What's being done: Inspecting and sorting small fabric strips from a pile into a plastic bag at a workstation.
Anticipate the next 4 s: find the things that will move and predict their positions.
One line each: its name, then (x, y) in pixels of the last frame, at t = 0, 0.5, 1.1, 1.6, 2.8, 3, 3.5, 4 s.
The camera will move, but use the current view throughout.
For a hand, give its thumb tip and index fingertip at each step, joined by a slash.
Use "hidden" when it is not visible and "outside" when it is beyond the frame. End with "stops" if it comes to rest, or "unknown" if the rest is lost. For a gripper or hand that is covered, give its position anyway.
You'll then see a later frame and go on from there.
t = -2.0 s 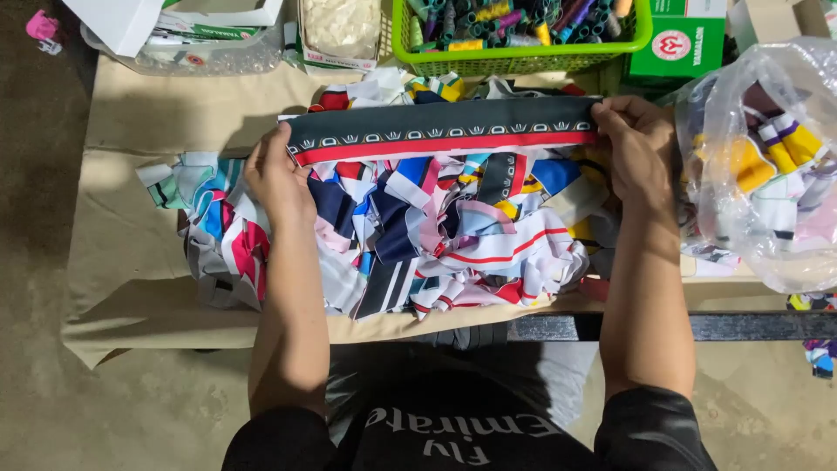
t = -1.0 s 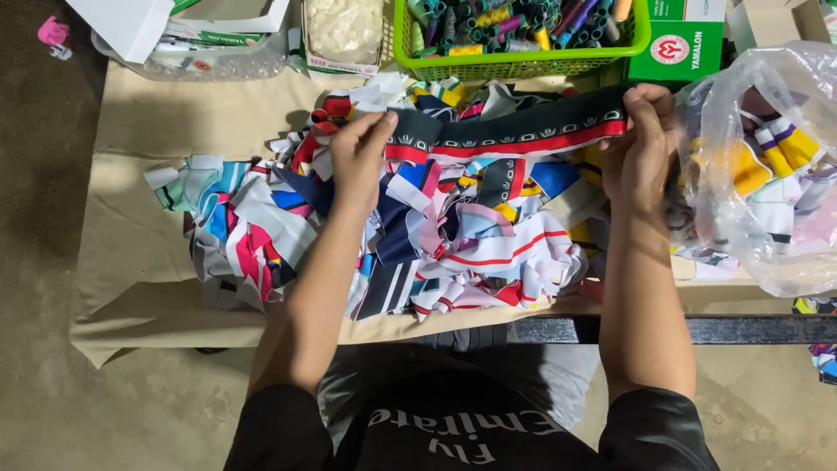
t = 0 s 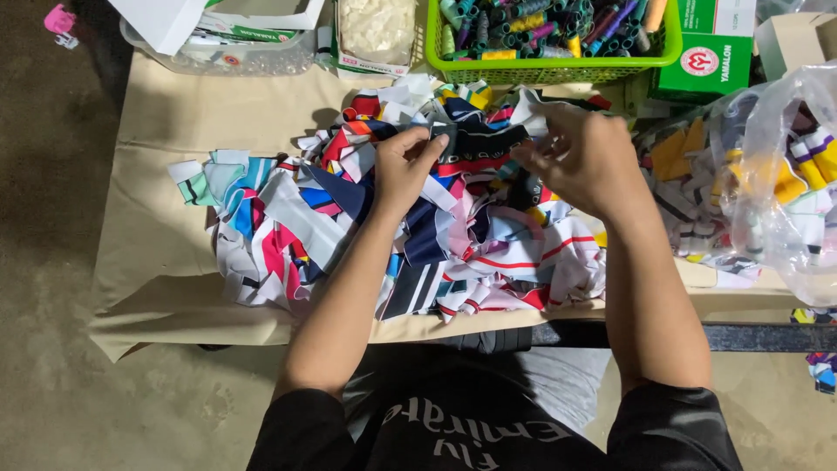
black patterned fabric strip with red edge: (473, 147) (439, 129) (498, 140) (504, 180) (513, 169) (524, 165) (520, 168) (528, 168)
left hand: (449, 138)/(441, 144) (393, 117)/(396, 122) (513, 190)/(518, 184) (473, 159)/(483, 146) (473, 160)/(492, 156) (476, 159)/(499, 150) (482, 165)/(501, 154) (476, 165)/(502, 172)
right hand: (521, 162)/(525, 121) (463, 204)/(467, 198) (502, 204)/(503, 128) (528, 188)/(524, 179) (553, 177)/(553, 164) (568, 166)/(567, 154) (572, 168)/(569, 161) (583, 159)/(573, 148)

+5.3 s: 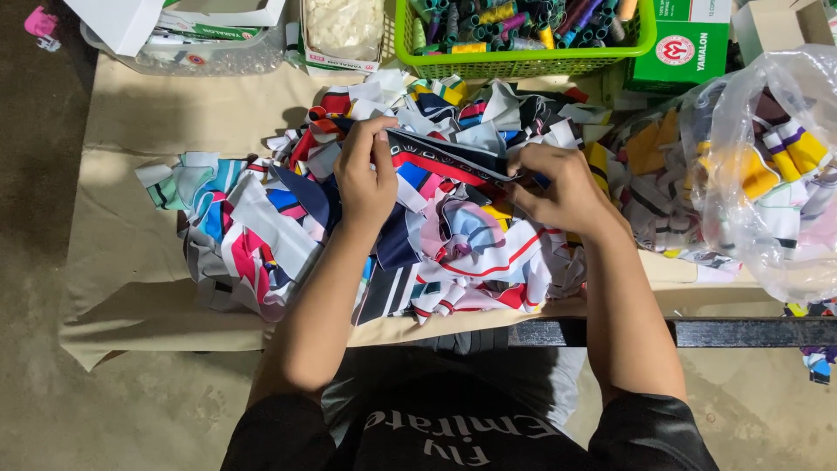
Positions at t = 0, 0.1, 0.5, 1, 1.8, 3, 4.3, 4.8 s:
black patterned fabric strip with red edge: (447, 157) (447, 157) (488, 147) (502, 167) (473, 183) (483, 183) (469, 180) (464, 184)
left hand: (378, 130)/(398, 120) (377, 131)/(397, 119) (411, 143)/(419, 132) (446, 187)/(471, 176) (458, 184)/(475, 186) (467, 186)/(483, 168) (462, 191)/(467, 179) (458, 183)/(468, 179)
right hand: (504, 185)/(508, 176) (504, 185)/(507, 176) (560, 138)/(562, 113) (542, 135)/(555, 113) (488, 186)/(486, 180) (503, 177)/(496, 176) (487, 158)/(481, 155) (478, 169)/(476, 163)

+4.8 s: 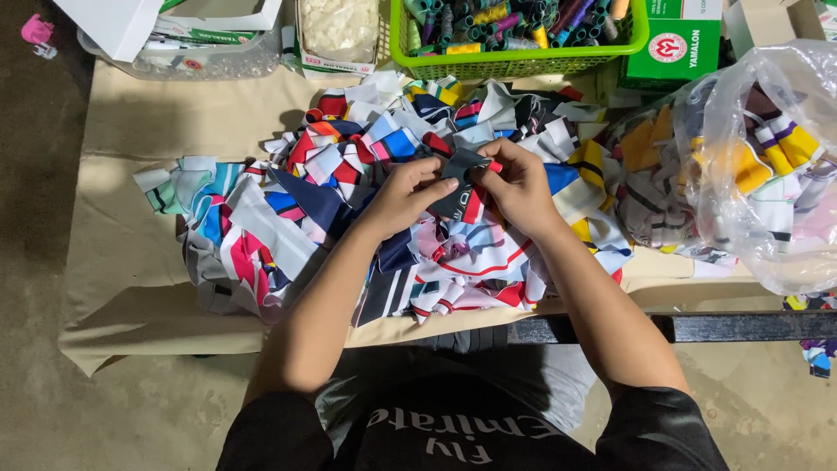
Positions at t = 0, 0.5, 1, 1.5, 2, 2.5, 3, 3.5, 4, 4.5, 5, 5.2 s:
black patterned fabric strip with red edge: (462, 183) (458, 179) (459, 182) (458, 183) (457, 183) (456, 183) (457, 188) (457, 167) (459, 165) (451, 169) (452, 182) (523, 187)
left hand: (456, 182)/(465, 178) (454, 182)/(462, 172) (453, 179)/(460, 160) (453, 182)/(457, 167) (454, 183)/(457, 168) (449, 180)/(448, 172) (436, 173)/(447, 169) (445, 181)/(438, 155) (453, 169)/(460, 165) (461, 169)/(457, 174) (459, 177)/(445, 189) (458, 180)/(444, 198)
right hand: (475, 168)/(474, 162) (462, 179)/(460, 167) (461, 180)/(458, 171) (464, 178)/(458, 171) (466, 187)/(455, 180) (467, 180)/(454, 164) (476, 175)/(456, 175) (465, 178)/(460, 152) (472, 167)/(461, 157) (464, 174)/(450, 162) (469, 180)/(468, 171) (526, 195)/(536, 196)

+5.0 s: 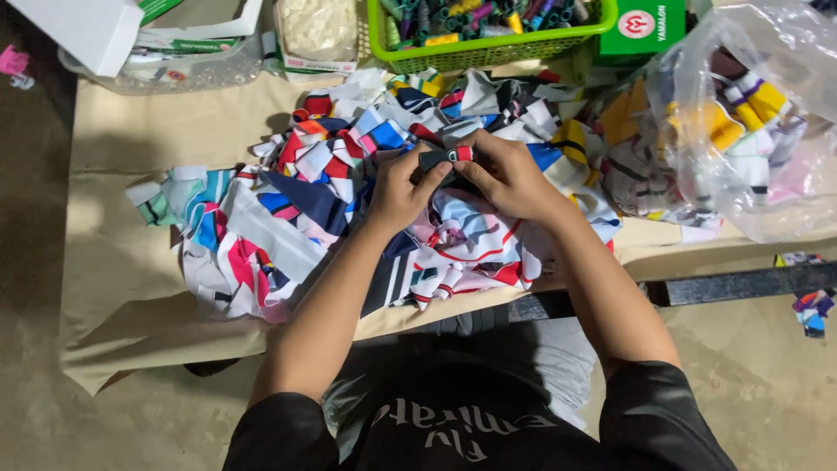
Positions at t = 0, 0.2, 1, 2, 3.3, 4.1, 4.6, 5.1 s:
black patterned fabric strip with red edge: (445, 158) (508, 158) (613, 100) stops
clear plastic bag of fabric strips: (717, 128) (717, 128) (738, 120) (681, 106) stops
light blue fabric strip with pink edge: (460, 213) (460, 213) (460, 213) (460, 213) (453, 210) (462, 173) (456, 169) (476, 156)
white fabric strip with red stripe: (488, 246) (488, 246) (488, 246) (488, 246) hidden (483, 202) (462, 201) (469, 196)
left hand: (451, 160)/(437, 174) (449, 164)/(437, 184) (446, 164)/(430, 181) (450, 160)/(441, 181) (451, 158)/(447, 170) (457, 180)/(452, 176) (446, 163)/(447, 167) (448, 172)/(450, 172)
right hand: (460, 163)/(459, 154) (517, 172)/(527, 172) (711, 141)/(726, 105) (570, 235)/(590, 219) (455, 230)/(448, 187) (490, 158)/(480, 157) (461, 177)/(457, 165) (506, 146)/(495, 143)

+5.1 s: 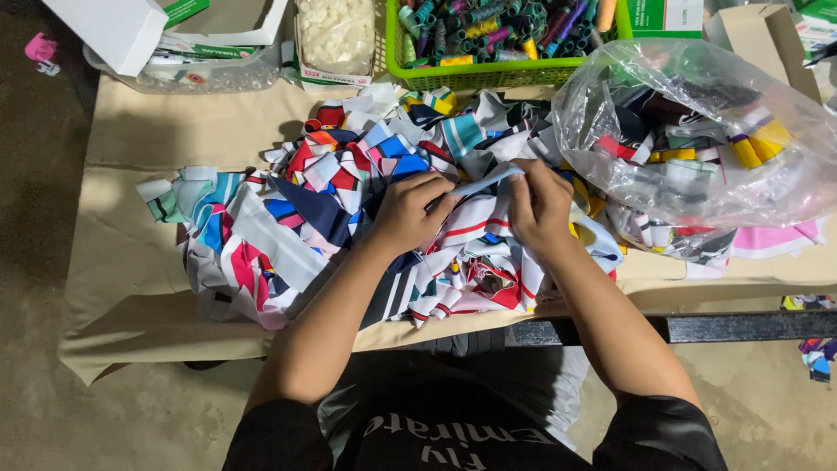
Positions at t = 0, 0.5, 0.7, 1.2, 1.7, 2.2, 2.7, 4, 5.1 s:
light blue fabric strip with pink edge: (484, 182) (471, 191) (480, 186) (540, 221) (473, 216) (454, 199) (441, 196) (452, 224) (553, 171)
left hand: (455, 194)/(457, 194) (469, 197)/(448, 209) (478, 205)/(451, 206) (429, 197)/(442, 177) (435, 197)/(451, 179) (428, 203)/(438, 186) (442, 193)/(439, 191) (432, 187)/(430, 188) (446, 197)/(451, 185)
right hand: (514, 172)/(504, 169) (485, 193)/(473, 183) (502, 174)/(487, 178) (555, 215)/(531, 217) (489, 208)/(479, 194) (439, 204)/(441, 178) (477, 196)/(475, 189) (443, 205)/(449, 182) (672, 132)/(655, 138)

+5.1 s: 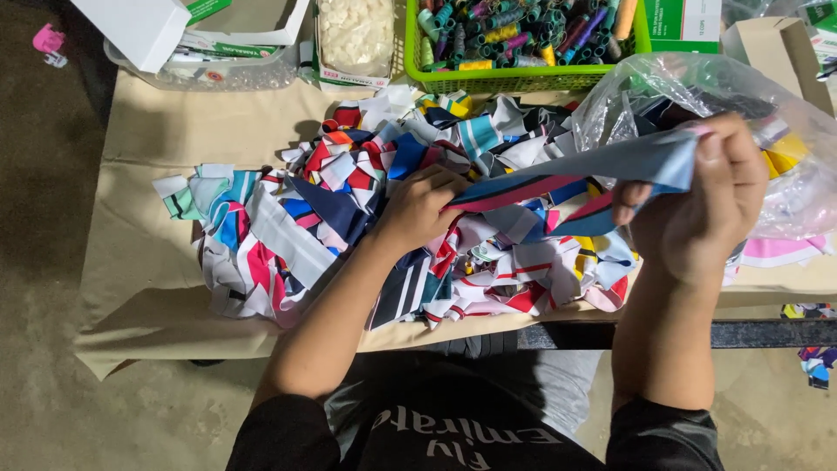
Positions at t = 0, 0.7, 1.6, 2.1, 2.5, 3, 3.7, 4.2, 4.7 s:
light blue fabric strip with pink edge: (575, 177) (488, 209) (504, 177) (485, 164) (464, 164) (470, 190) (458, 224) (471, 191) (435, 181)
left hand: (463, 200)/(468, 188) (468, 225)/(483, 185) (445, 175)/(463, 167) (456, 181)/(474, 163) (410, 158)/(428, 140) (448, 179)/(464, 160) (466, 220)/(474, 207) (434, 180)/(446, 159) (416, 143)/(418, 143)
right hand: (702, 142)/(684, 147) (512, 189)/(518, 200) (515, 181)/(503, 170) (480, 174)/(461, 128) (501, 198)/(489, 180) (480, 176)/(482, 177) (468, 243)/(458, 206) (486, 190)/(486, 198) (476, 202)/(474, 187)

